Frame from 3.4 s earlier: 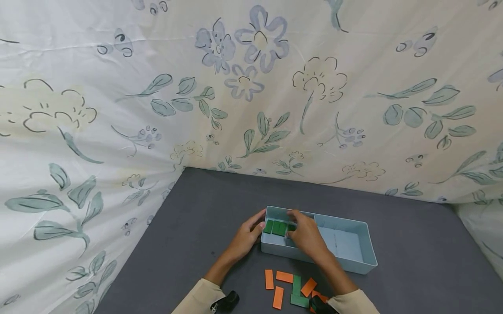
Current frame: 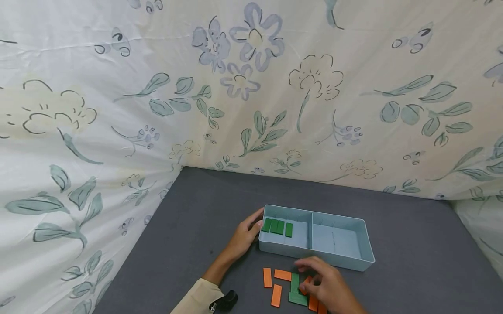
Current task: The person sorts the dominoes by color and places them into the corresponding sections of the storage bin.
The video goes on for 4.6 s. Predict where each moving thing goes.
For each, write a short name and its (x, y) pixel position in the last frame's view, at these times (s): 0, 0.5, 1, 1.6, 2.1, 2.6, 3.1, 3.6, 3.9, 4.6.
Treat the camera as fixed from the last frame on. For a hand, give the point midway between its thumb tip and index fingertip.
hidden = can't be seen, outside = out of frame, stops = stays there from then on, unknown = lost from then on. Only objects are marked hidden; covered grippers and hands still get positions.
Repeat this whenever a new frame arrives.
green domino: (295, 283) (295, 283) (294, 280) (294, 279) (292, 271) (287, 263) (286, 253) (286, 244) (282, 241) (279, 232)
right hand: (297, 276) (294, 283) (290, 283) (290, 279) (290, 270) (287, 263) (286, 254) (287, 244) (284, 239) (280, 229)

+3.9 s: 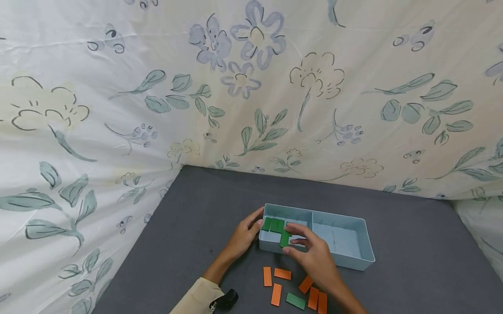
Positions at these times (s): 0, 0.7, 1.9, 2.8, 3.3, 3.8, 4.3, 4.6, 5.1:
green domino: (284, 239) (281, 230) (272, 228) (267, 232) (265, 235) stops
right hand: (286, 237) (282, 227) (272, 223) (267, 227) (267, 229) (267, 225) (272, 225) (275, 228) (280, 238)

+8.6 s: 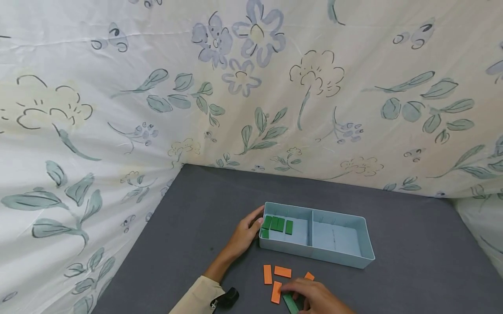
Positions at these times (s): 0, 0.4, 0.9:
green domino: (291, 304) (289, 304) (286, 291)
right hand: (286, 306) (284, 306) (285, 288)

